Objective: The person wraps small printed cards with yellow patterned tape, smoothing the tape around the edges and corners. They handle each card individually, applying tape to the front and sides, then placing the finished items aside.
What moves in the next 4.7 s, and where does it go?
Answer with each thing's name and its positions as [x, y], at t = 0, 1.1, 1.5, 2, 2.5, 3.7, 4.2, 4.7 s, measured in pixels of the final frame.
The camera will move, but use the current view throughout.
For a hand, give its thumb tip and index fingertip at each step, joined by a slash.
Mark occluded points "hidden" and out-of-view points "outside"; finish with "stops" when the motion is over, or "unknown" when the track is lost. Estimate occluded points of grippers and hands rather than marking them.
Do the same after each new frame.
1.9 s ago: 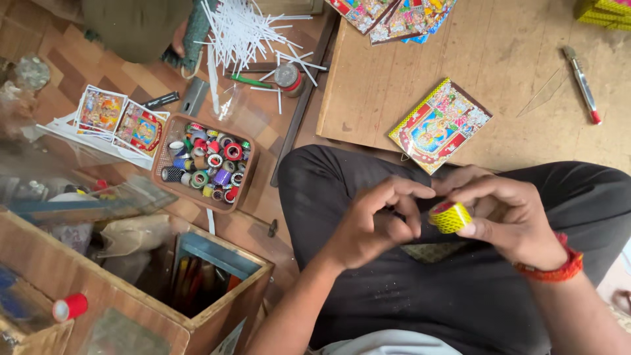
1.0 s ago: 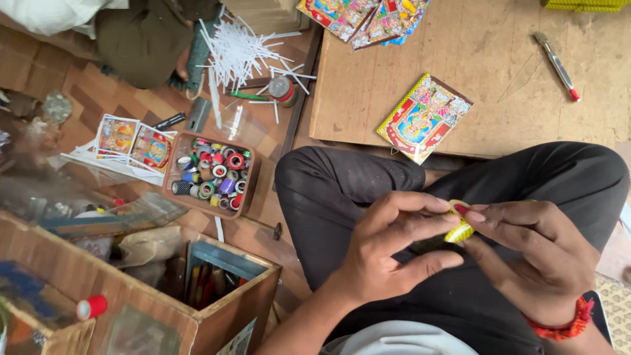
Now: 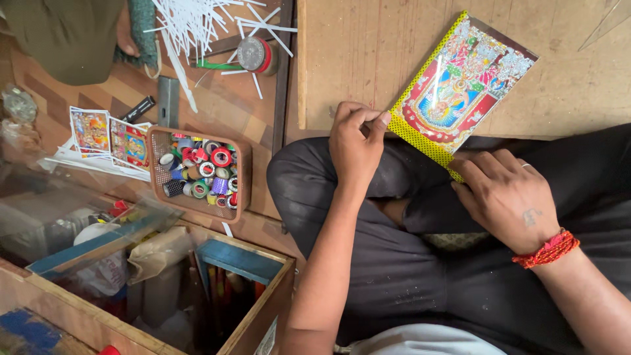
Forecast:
yellow patterned tape roll: [459, 175] [459, 179] [460, 180] [457, 169] [456, 171] [428, 204] [407, 236] [435, 248]
printed deity card with yellow taped edges: [461, 87] [461, 87] [461, 87] [465, 91] [465, 93] [485, 138] [539, 200] [555, 227]
left hand: [388, 115]/[380, 117] [388, 117]/[380, 120] [390, 119]/[381, 122] [391, 122]/[381, 127] [431, 144]/[385, 95] [442, 184]/[431, 176] [367, 280]/[382, 189] [478, 337]/[453, 227]
right hand: [455, 186]/[457, 168] [457, 186]/[452, 162] [460, 189]/[455, 167] [448, 158]/[446, 120] [462, 170]/[442, 122] [460, 161]/[431, 124] [520, 249]/[525, 212] [529, 283]/[554, 259]

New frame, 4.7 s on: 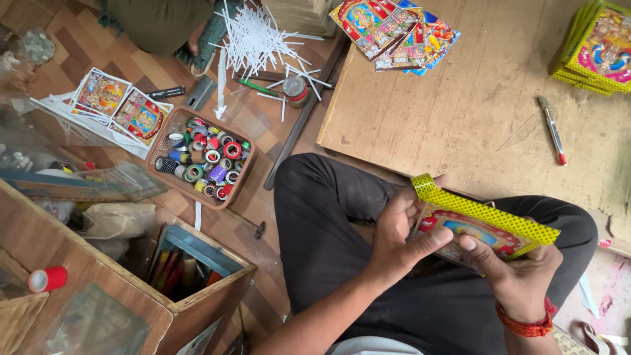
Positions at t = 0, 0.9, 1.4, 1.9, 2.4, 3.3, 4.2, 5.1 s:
yellow patterned tape roll: [425, 186] [393, 159] [394, 161] [371, 166] [375, 162] [375, 157] [373, 158] [369, 163]
printed deity card with yellow taped edges: [480, 231] [431, 198] [436, 211] [419, 202] [423, 200] [412, 197] [413, 196] [407, 197]
clear glass shard: [520, 133] [520, 133] [520, 133] [518, 138] [498, 149] [441, 177] [444, 173] hidden
left hand: [445, 234]/[434, 183] [417, 171]/[396, 139] [421, 174]/[397, 140] [398, 177]/[373, 143] [402, 173]/[378, 143] [402, 169]/[378, 135] [399, 169]/[375, 139] [396, 174]/[372, 143]
right hand: [468, 239]/[483, 225] [438, 210]/[427, 182] [479, 228]/[489, 214] [502, 138]/[541, 112] [501, 148]/[503, 127] [444, 179]/[459, 184] [455, 180]/[470, 176] [419, 196]/[423, 182]

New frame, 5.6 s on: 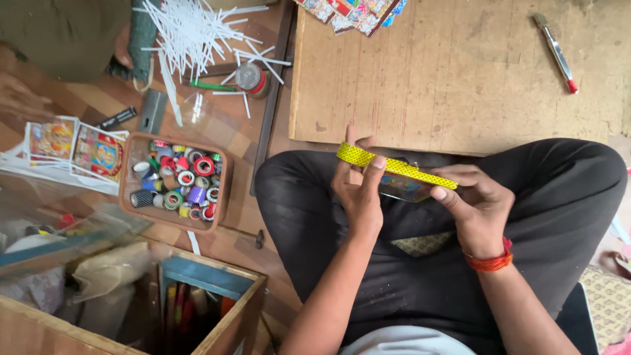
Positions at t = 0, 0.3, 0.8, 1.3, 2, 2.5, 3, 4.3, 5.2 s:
yellow patterned tape roll: [351, 154] [346, 155] [348, 155] [349, 155] [352, 165] [345, 173] [348, 171] [412, 202] [391, 186]
printed deity card with yellow taped edges: [408, 183] [405, 186] [404, 184] [406, 186] [408, 185] [384, 186] [389, 187] [451, 217] [439, 209]
left hand: [381, 158]/[352, 129] [376, 161]/[345, 130] [377, 162]/[345, 131] [379, 160]/[344, 130] [385, 171]/[354, 137] [372, 185]/[336, 145] [374, 186]/[342, 144] [449, 220]/[418, 167] [425, 209]/[394, 156]
right hand: [435, 190]/[438, 177] [443, 194]/[434, 181] [437, 194]/[446, 190] [437, 194]/[485, 183] [418, 205]/[436, 186] [406, 198]/[390, 177] [398, 200]/[387, 176] [463, 230]/[481, 216] [455, 221]/[471, 212]

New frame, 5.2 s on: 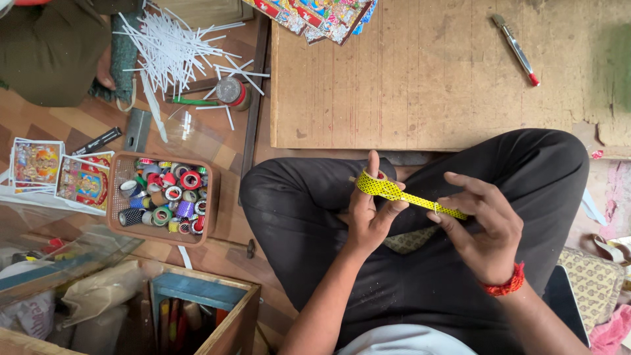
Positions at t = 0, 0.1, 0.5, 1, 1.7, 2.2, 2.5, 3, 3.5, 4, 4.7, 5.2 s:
yellow patterned tape roll: [372, 183] [372, 183] [384, 172] [407, 143] [300, 127] [307, 128] [309, 126] [310, 124] [305, 124] [293, 108] [293, 113] [299, 117]
printed deity card with yellow taped edges: [418, 202] [419, 202] [423, 196] [376, 173] [379, 168] [382, 170] [385, 166] [385, 167] [383, 169] [363, 119] [374, 123] [363, 126]
left hand: [405, 203]/[373, 155] [405, 202]/[372, 153] [418, 200]/[396, 140] [426, 173]/[415, 128] [335, 133]/[301, 108] [339, 133]/[302, 107] [341, 129]/[302, 105] [338, 128]/[305, 102] [345, 135]/[299, 103] [339, 106]/[291, 86] [335, 108]/[285, 94] [306, 116]/[297, 97]
right hand: [434, 212]/[448, 202] [434, 213]/[447, 202] [431, 208]/[440, 196] [412, 185]/[414, 169] [412, 174]/[414, 158] [433, 162]/[432, 157] [435, 156]/[433, 145] [376, 151]/[371, 130] [374, 138]/[382, 141] [357, 108]/[366, 103] [406, 141]/[409, 99] [339, 126]/[333, 111]

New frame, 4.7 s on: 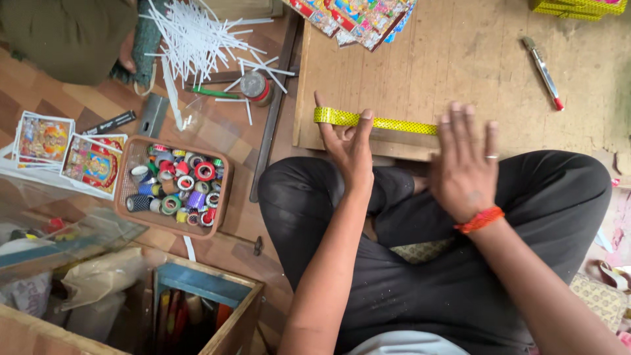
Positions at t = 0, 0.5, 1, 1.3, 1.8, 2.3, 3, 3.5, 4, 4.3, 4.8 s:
yellow patterned tape roll: [325, 115] [329, 120] [331, 117] [329, 117] [432, 115] [365, 109] [357, 124] [359, 128] [366, 119] [367, 118] [359, 123]
printed deity card with yellow taped edges: [406, 133] [395, 135] [393, 129] [410, 137] [422, 176] [414, 177] [413, 180] [414, 180] [417, 178] [416, 179] [411, 183]
left hand: [370, 115]/[318, 95] [339, 119]/[327, 100] [367, 118]/[332, 101] [367, 120]/[326, 101] [445, 172]/[439, 110] [393, 128]/[364, 84] [394, 142]/[359, 101] [395, 141]/[362, 104] [400, 137]/[367, 93] [399, 136]/[369, 94] [382, 142]/[358, 99]
right hand: [435, 154]/[444, 113] [372, 133]/[369, 117] [401, 133]/[394, 113] [456, 147]/[459, 131] [423, 198]/[432, 185] [434, 186]/[435, 170] [434, 186]/[436, 173] [435, 186]/[437, 173] [467, 168]/[463, 156] [464, 175]/[449, 146] [408, 147]/[414, 142]

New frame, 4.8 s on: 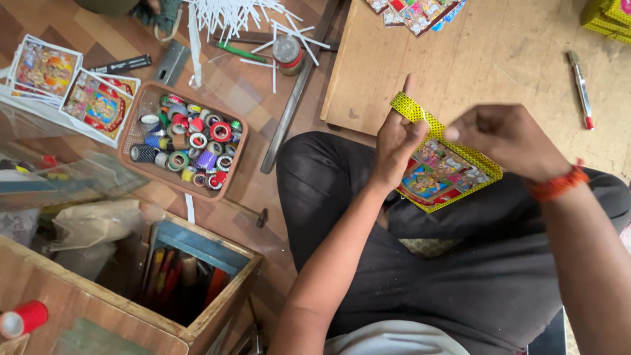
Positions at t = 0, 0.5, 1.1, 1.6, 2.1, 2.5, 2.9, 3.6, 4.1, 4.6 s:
yellow patterned tape roll: [404, 105] [385, 127] [373, 137] [379, 133] [382, 131] [378, 133] [362, 124] [420, 145] [405, 143] [395, 144]
printed deity card with yellow taped edges: [447, 174] [433, 185] [439, 189] [440, 190] [438, 187] [437, 191] [437, 193] [452, 193] [447, 202] [465, 213]
clear glass shard: [527, 87] hidden hidden [529, 88] [484, 109] [443, 129] [466, 110] [495, 110] stops
left hand: [428, 127]/[406, 80] [424, 143]/[389, 100] [419, 151]/[374, 111] [418, 157]/[386, 110] [440, 179]/[377, 109] [435, 180]/[371, 110] [434, 181]/[372, 116] [469, 189]/[419, 123] [461, 198]/[401, 123] [445, 195]/[388, 123]
right hand: [450, 137]/[454, 134] [448, 171]/[448, 145] [510, 230]/[505, 198] [531, 89]/[530, 63] [471, 129]/[479, 109] [426, 147]/[437, 129] [460, 126]/[473, 106] [478, 196]/[486, 178] [456, 213]/[450, 189] [484, 231]/[488, 212]

